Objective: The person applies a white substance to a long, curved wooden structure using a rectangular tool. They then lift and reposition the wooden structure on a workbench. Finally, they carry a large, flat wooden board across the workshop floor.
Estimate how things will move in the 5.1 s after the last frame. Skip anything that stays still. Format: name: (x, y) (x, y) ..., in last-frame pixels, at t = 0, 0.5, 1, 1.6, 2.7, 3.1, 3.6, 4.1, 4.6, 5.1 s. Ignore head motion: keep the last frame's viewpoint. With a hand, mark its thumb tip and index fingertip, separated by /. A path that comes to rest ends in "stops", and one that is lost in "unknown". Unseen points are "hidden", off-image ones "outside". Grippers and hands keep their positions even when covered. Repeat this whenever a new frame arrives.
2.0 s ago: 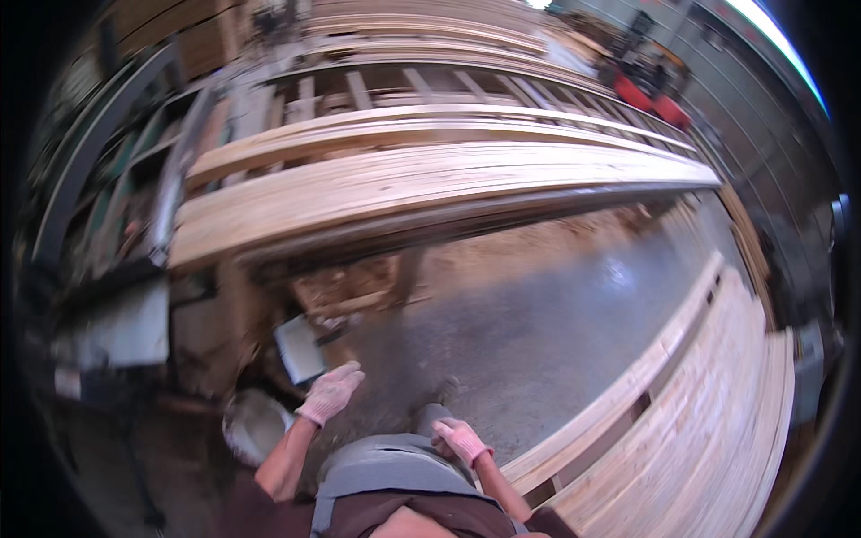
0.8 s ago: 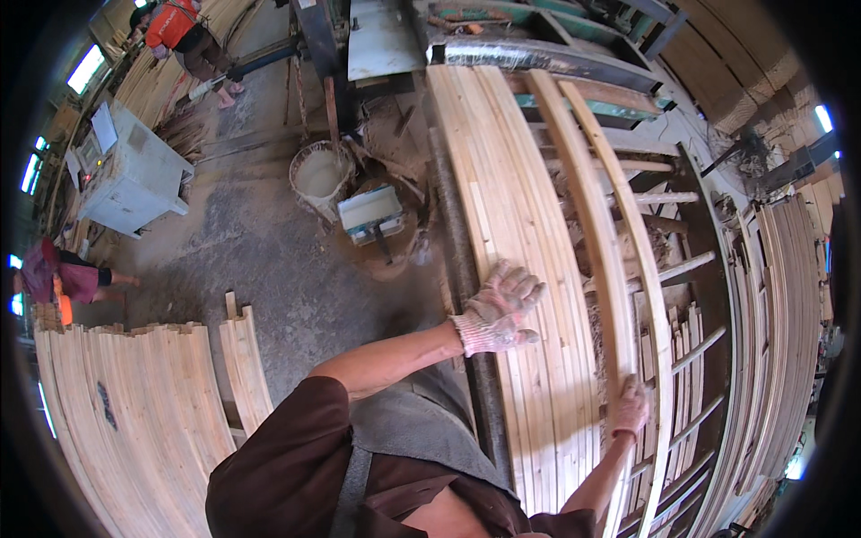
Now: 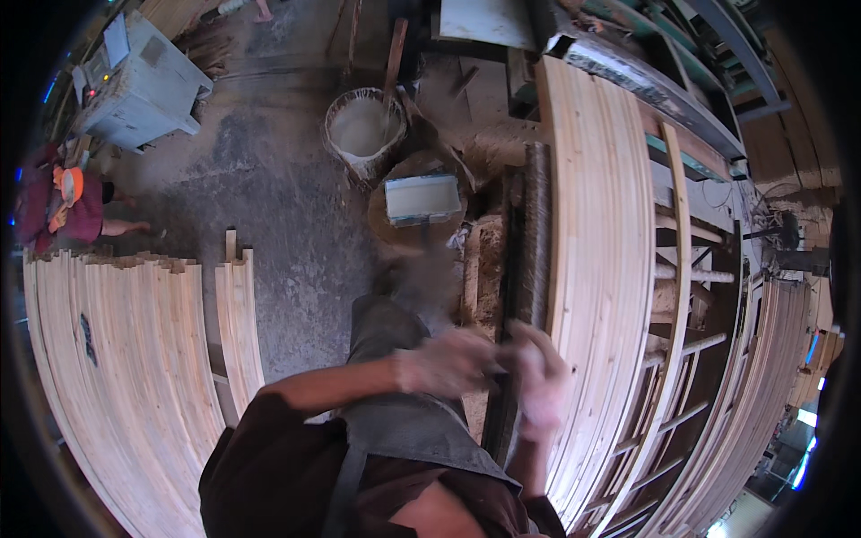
teal box-shaped glue roller applicator: (422, 199) (425, 188) (674, 321) (676, 166) (661, 103) (668, 170) (634, 77) (616, 135) (602, 111) (602, 110)
left hand: (487, 388)/(501, 367) (273, 370)/(283, 385) (366, 259)/(376, 273) (503, 106)/(522, 134) (553, 126)/(566, 138) (533, 114)/(556, 128) (545, 121)/(566, 134) (515, 106)/(547, 126) (522, 106)/(555, 130) (517, 98)/(552, 118)
right hand: (527, 343)/(521, 327) (423, 217)/(431, 223) (643, 344)/(644, 332) (665, 198)/(661, 205) (657, 136)/(662, 147) (665, 211)/(664, 218) (635, 112)/(633, 132) (617, 178)/(616, 198) (600, 151)/(601, 175) (602, 141)/(602, 149)

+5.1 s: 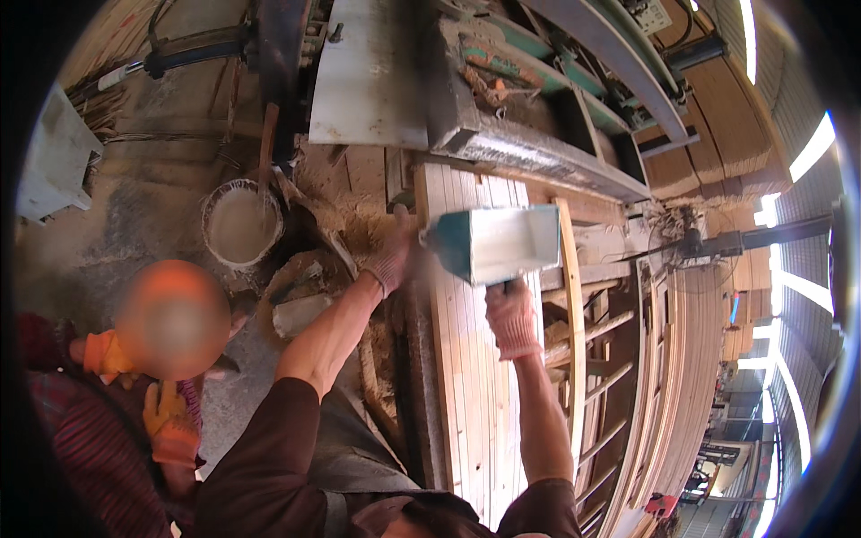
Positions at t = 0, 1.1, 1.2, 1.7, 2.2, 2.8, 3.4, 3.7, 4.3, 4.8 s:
teal box-shaped glue roller applicator: (498, 243) outside outside (565, 342) (567, 360) outside outside (546, 511) outside outside
left hand: (401, 207)/(440, 222) (346, 377)/(355, 373) (341, 406)/(348, 403) (316, 450)/(319, 450) (342, 487)/(345, 481) outside outside outside outside outside
right hand: (495, 266)/(494, 266) outside outside (553, 368)/(557, 360) (552, 387)/(555, 377) outside outside (539, 522)/(547, 510) outside outside

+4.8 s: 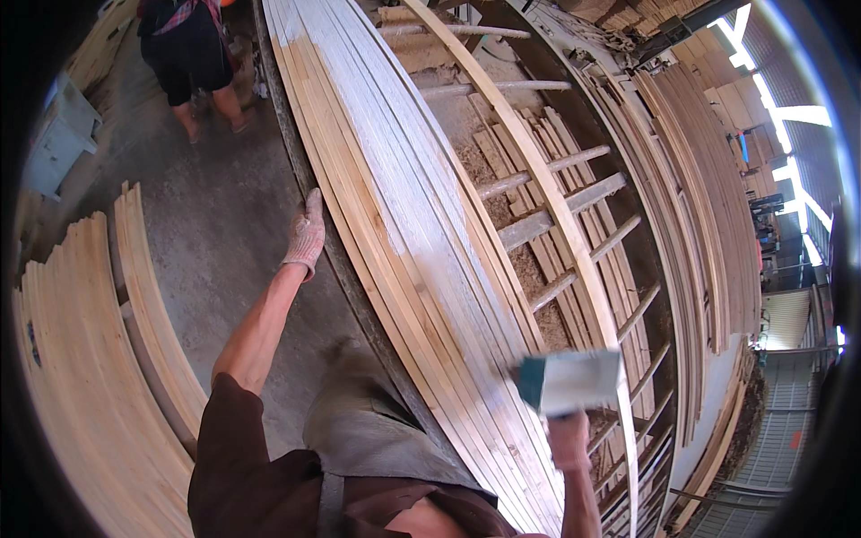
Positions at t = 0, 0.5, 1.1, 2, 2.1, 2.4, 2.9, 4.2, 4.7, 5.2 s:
teal box-shaped glue roller applicator: (569, 381) (429, 80) (565, 411) (595, 530) (596, 535) outside outside outside outside outside
left hand: (316, 192)/(317, 199) (321, 190)/(322, 193) (338, 407)/(342, 393) outside outside outside outside outside outside outside
right hand: (559, 416)/(562, 407) (445, 115)/(448, 118) (565, 437)/(566, 430) (589, 537)/(589, 534) outside outside outside outside outside outside

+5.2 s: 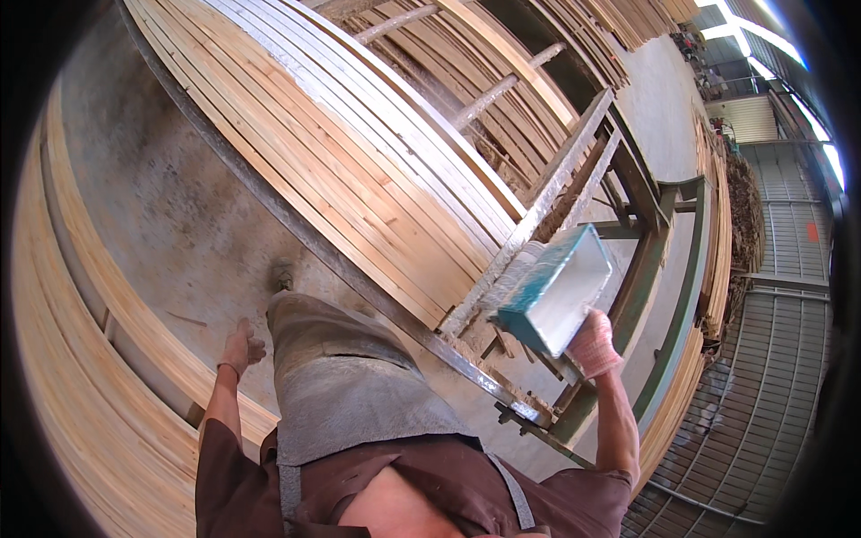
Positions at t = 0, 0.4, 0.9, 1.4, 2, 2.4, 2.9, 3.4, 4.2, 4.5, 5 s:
teal box-shaped glue roller applicator: (554, 291) (419, 125) (529, 315) (238, 34) (484, 271) (540, 278) (527, 253) (378, 103) hidden hidden hidden
left hand: (245, 319)/(254, 332) (236, 286)/(247, 300) (249, 334)/(257, 346) (198, 298)/(205, 295) (222, 309)/(235, 321) (229, 310)/(239, 323) (224, 330)/(235, 345) (196, 323)/(209, 337) (98, 137)/(110, 142) (84, 154)/(94, 153) unknown
right hand: (559, 318)/(556, 308) (451, 183)/(455, 177) (522, 343)/(519, 329) (265, 71)/(276, 67) (493, 307)/(494, 291) (543, 309)/(545, 308) (530, 280)/(533, 277) (385, 136)/(387, 130) unknown

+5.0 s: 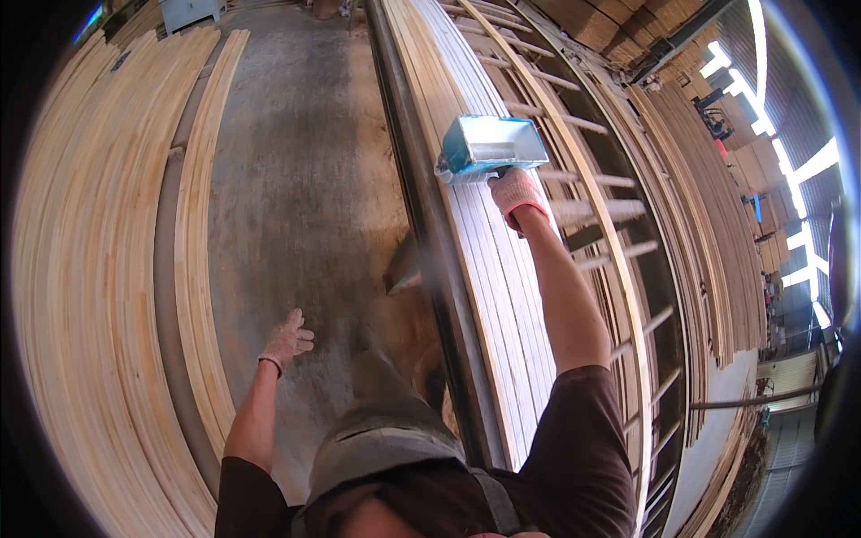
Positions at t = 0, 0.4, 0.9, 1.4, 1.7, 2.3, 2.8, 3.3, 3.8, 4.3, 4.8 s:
teal box-shaped glue roller applicator: (492, 147) (449, 46) (420, 1) outside outside outside outside outside (480, 108) (544, 359) outside
left hand: (297, 313)/(302, 323) (255, 259)/(260, 281) (304, 70)/(302, 86) (274, 70)/(272, 88) (297, 21)/(295, 35) (305, 9)/(302, 20) (305, 18)/(302, 23) (360, 53)/(350, 60) (391, 122)/(379, 127) (382, 241)/(366, 240) (410, 398)/(389, 393)
right hand: (493, 181)/(498, 176) (447, 63)/(452, 65) (417, 9)/(423, 14) outside outside outside outside (431, 5)/(436, 10) (468, 124)/(472, 130) (530, 397)/(530, 397) outside

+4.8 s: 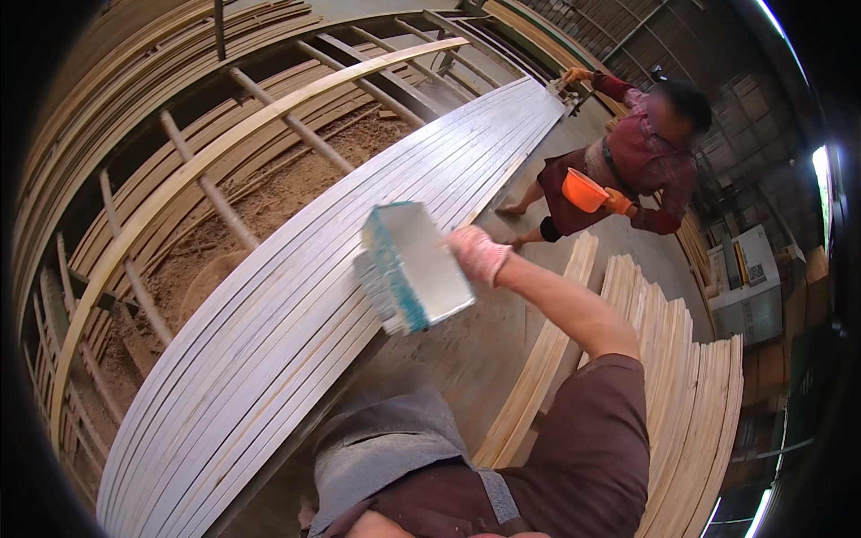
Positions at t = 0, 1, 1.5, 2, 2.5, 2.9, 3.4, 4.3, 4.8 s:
teal box-shaped glue roller applicator: (416, 266) (474, 140) (204, 338) (357, 153) (249, 221) (87, 419) (279, 288) (130, 402) (114, 457)
left hand: (304, 480)/(316, 486) (419, 410)/(430, 414) (401, 486)/(409, 478) (381, 491)/(393, 481) (367, 505)/(383, 493) outside/(336, 532) (340, 537)/(357, 528) outside outside
right hand: (447, 260)/(446, 254) (491, 159)/(483, 156) (249, 325)/(249, 317) (379, 176)/(375, 172) (284, 229)/(280, 226) (107, 422)/(110, 401) (309, 314)/(302, 301) (161, 433)/(161, 423) (135, 470)/(130, 465)

